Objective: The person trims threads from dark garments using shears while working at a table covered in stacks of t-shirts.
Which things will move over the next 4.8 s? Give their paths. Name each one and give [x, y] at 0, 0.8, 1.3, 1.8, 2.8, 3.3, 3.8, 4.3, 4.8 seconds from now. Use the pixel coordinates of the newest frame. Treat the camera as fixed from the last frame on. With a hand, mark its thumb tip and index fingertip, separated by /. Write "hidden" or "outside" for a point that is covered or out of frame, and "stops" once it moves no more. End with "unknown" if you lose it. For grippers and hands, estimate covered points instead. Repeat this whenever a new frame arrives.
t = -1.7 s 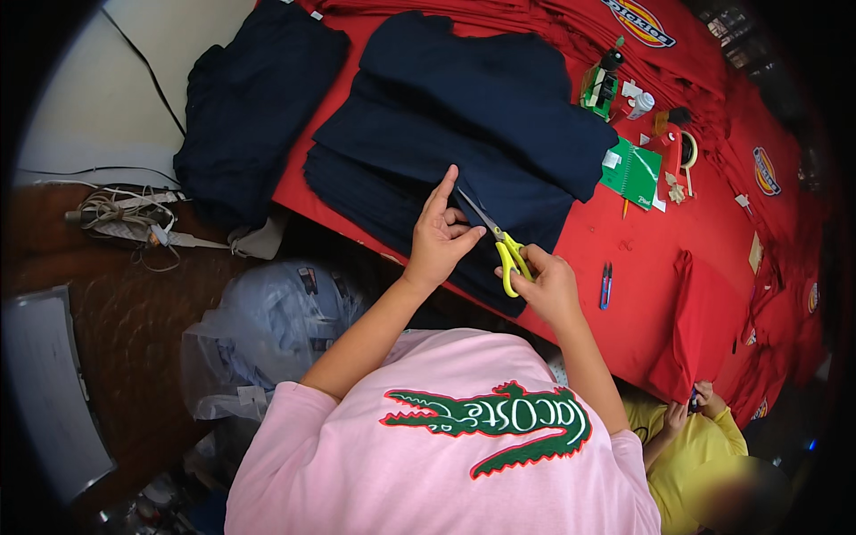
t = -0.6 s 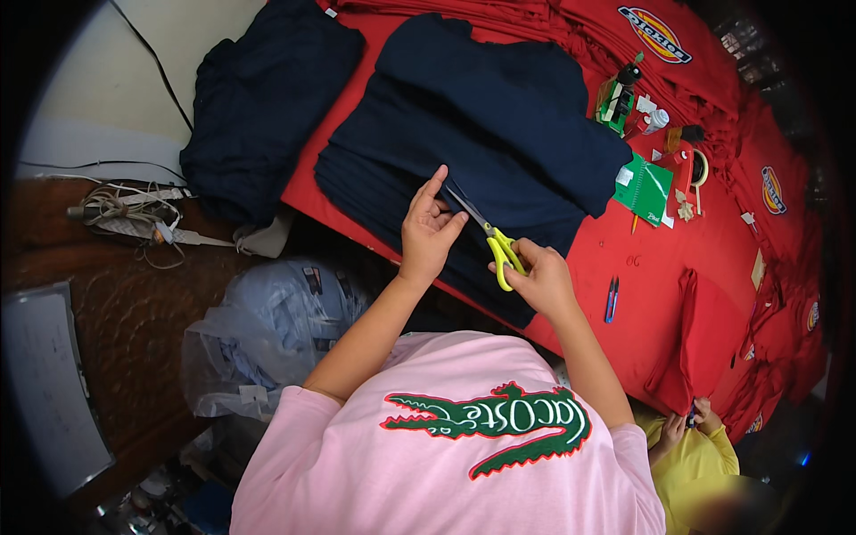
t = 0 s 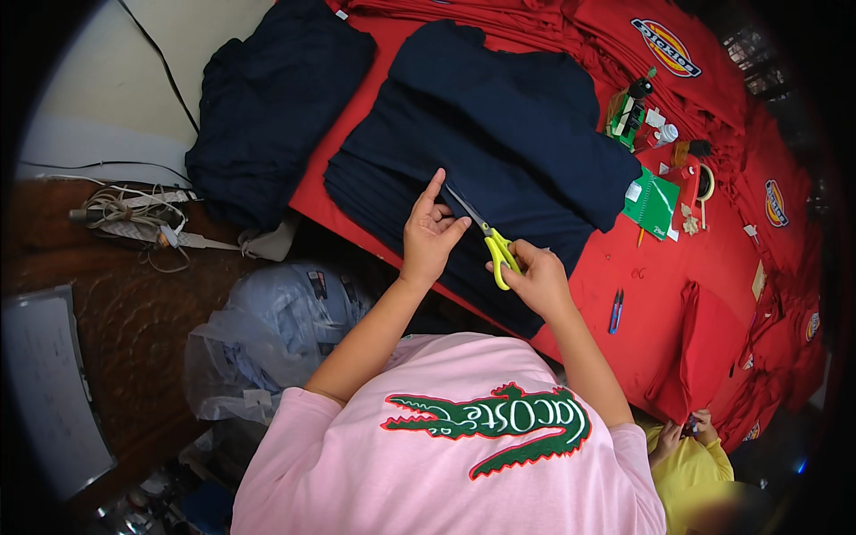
yellow-handled scissors: [490, 234] [472, 218] [457, 209] [449, 200] [429, 192] [425, 189] [419, 184] [417, 183] [429, 183]
navy t-shirt: [461, 158] [458, 156] [454, 151] [451, 150] [449, 154] [445, 154] stops
left hand: [468, 221]/[442, 170] [452, 210]/[430, 158] [437, 193]/[419, 147] [430, 185]/[411, 140] [402, 176]/[382, 134] [400, 175]/[379, 132] [396, 173]/[374, 127] [392, 169]/[369, 124] [386, 161]/[369, 128]
right hand: [496, 265]/[509, 261] [483, 250]/[495, 247] [470, 241]/[483, 241] [458, 233]/[476, 230] [445, 224]/[458, 219] [440, 218]/[453, 218] [436, 213]/[450, 207] [435, 215]/[448, 209] [440, 217]/[454, 217]

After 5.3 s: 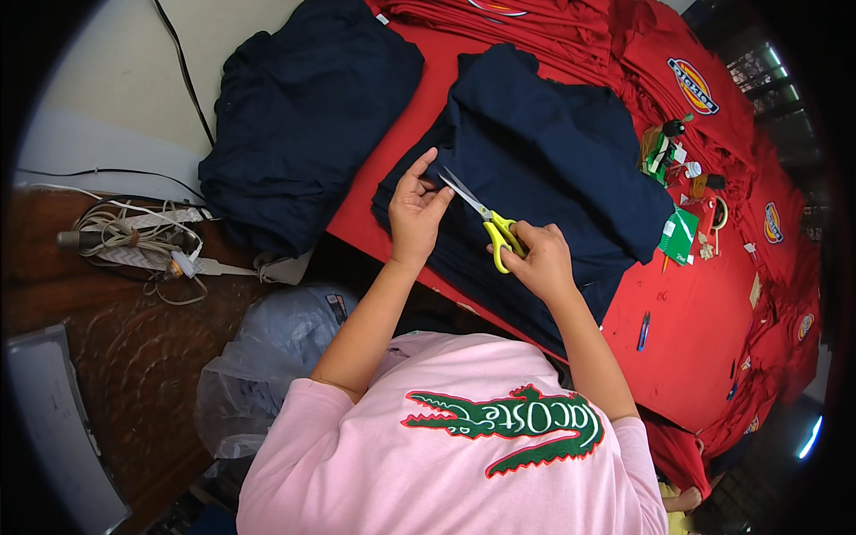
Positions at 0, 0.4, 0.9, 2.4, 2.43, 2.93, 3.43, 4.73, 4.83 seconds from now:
yellow-handled scissors: [490, 218] [491, 213] [486, 206] [627, 328] stops
navy t-shirt: [511, 185] [511, 184] [511, 183] [482, 195] [490, 197] [496, 201] [499, 205] [494, 212] [521, 195]
left hand: [453, 190]/[433, 150] [456, 194]/[427, 145] [461, 198]/[428, 144] [377, 182]/[375, 162] [378, 182]/[376, 161] [380, 185]/[377, 161] [364, 181]/[370, 163] [365, 167]/[375, 163] [392, 122]/[394, 120]
right hand: [498, 248]/[514, 240] [497, 242]/[513, 235] [494, 235]/[510, 231] [570, 288]/[595, 276] [561, 285]/[586, 271] [599, 299]/[599, 295] [573, 312]/[581, 307] [591, 327]/[592, 317] [619, 305]/[621, 291]

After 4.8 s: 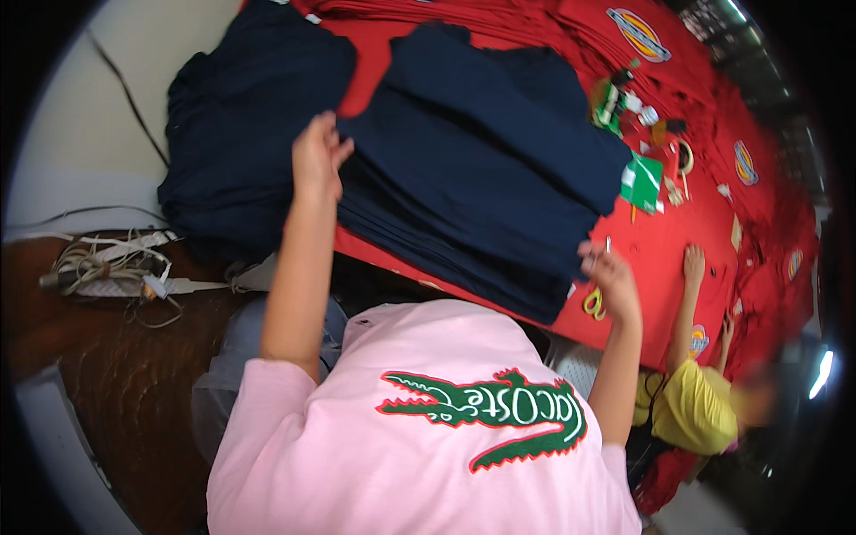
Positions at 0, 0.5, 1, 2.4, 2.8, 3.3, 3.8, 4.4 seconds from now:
yellow-handled scissors: [597, 297] [597, 297] [598, 284] [561, 276] [561, 274] [559, 271] [554, 274] [548, 271]
navy t-shirt: [475, 167] [508, 122] stops
navy t-shirt: [455, 247] [455, 247] [478, 203] [502, 199] [503, 198] [499, 195] [491, 195] [486, 197]
left hand: [330, 115]/[334, 113] [456, 204]/[465, 195] [476, 234]/[477, 235] [535, 257]/[529, 215] [539, 260]/[533, 212] [536, 253]/[527, 209] [523, 245]/[508, 204] [520, 256]/[500, 207]
right hand: [589, 261]/[589, 247] [621, 265]/[625, 261] [585, 306]/[597, 309] [554, 307]/[572, 295] [556, 303]/[572, 295] [556, 299]/[568, 294] [552, 299]/[565, 297] [545, 300]/[561, 291]

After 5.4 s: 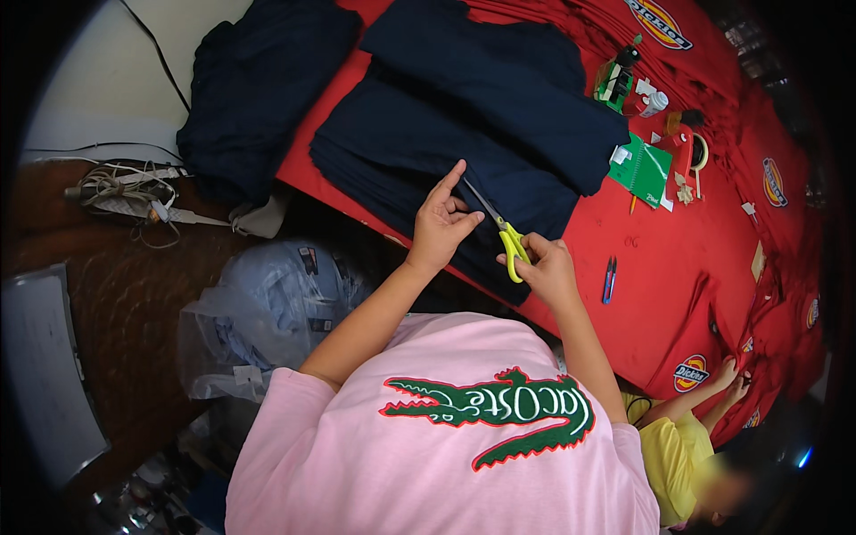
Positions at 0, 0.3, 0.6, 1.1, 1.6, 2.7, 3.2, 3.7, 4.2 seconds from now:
yellow-handled scissors: [504, 227] [502, 229] [491, 220] [481, 214] [477, 210] [452, 192] [435, 179] [426, 173] [417, 169]
navy t-shirt: [452, 152] [452, 149] [447, 145] [444, 144] [441, 144] [431, 140] [424, 133] stops
left hand: [478, 216]/[462, 164] [470, 205]/[455, 160] [470, 210]/[450, 155] [456, 201]/[432, 149] [441, 193]/[413, 147] [422, 181]/[394, 136] [409, 169]/[379, 123] [399, 163]/[373, 120] [384, 157]/[364, 121]
right hand: [508, 259]/[523, 255] [505, 261]/[519, 255] [493, 253]/[511, 247] [485, 248]/[502, 239] [484, 243]/[499, 236] [461, 222]/[477, 217] [441, 209]/[460, 200] [430, 202]/[450, 195] [421, 197]/[440, 193]

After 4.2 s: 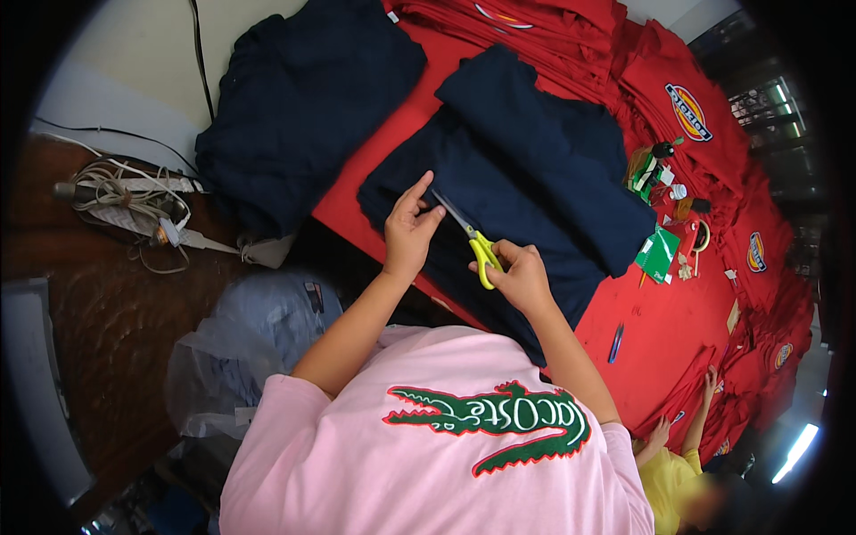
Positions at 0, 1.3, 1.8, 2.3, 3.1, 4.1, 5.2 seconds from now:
yellow-handled scissors: [475, 237] [455, 221] [451, 224] [447, 222] [560, 222] [532, 340] [592, 338]
navy t-shirt: [488, 198] [481, 193] [478, 195] [478, 195] [478, 208] [485, 243] [572, 200]
left hand: [442, 218]/[427, 176] [430, 206]/[410, 159] [417, 198]/[396, 156] [416, 204]/[388, 156] [376, 185]/[357, 161] [334, 194]/[341, 178] [496, 256]/[500, 244]
right hand: [478, 266]/[493, 264] [459, 251]/[479, 248] [455, 254]/[473, 251] [450, 252]/[471, 248] [533, 248]/[535, 253] [545, 361]/[555, 343] [577, 358]/[578, 357]

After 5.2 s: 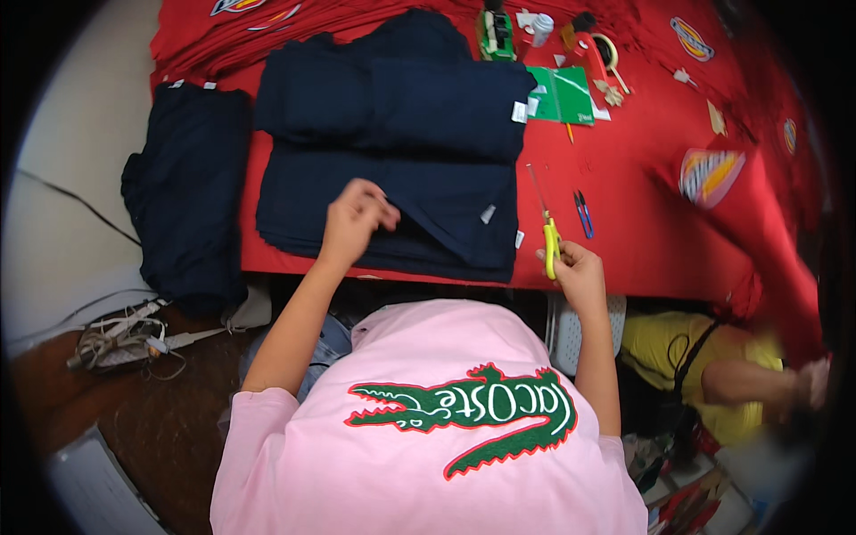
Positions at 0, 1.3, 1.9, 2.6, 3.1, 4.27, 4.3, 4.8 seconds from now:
yellow-handled scissors: [548, 225] [462, 227] [470, 232] [464, 231] [454, 229] [443, 230] [440, 229] [432, 230]
navy t-shirt: [391, 203] [377, 194] [380, 193] [380, 190] [376, 187] [371, 185] stops
left hand: [385, 208]/[387, 195] [429, 216]/[406, 168] [433, 217]/[411, 170] [429, 218]/[405, 176] [424, 219]/[395, 177] [413, 226]/[378, 189] [414, 228]/[377, 190] [398, 226]/[360, 194]
right hand: [541, 254]/[548, 252] [475, 265]/[492, 244] [483, 266]/[495, 256] [481, 263]/[488, 254] [471, 261]/[478, 246] [461, 259]/[470, 243] [461, 259]/[470, 243] [454, 256]/[464, 247]

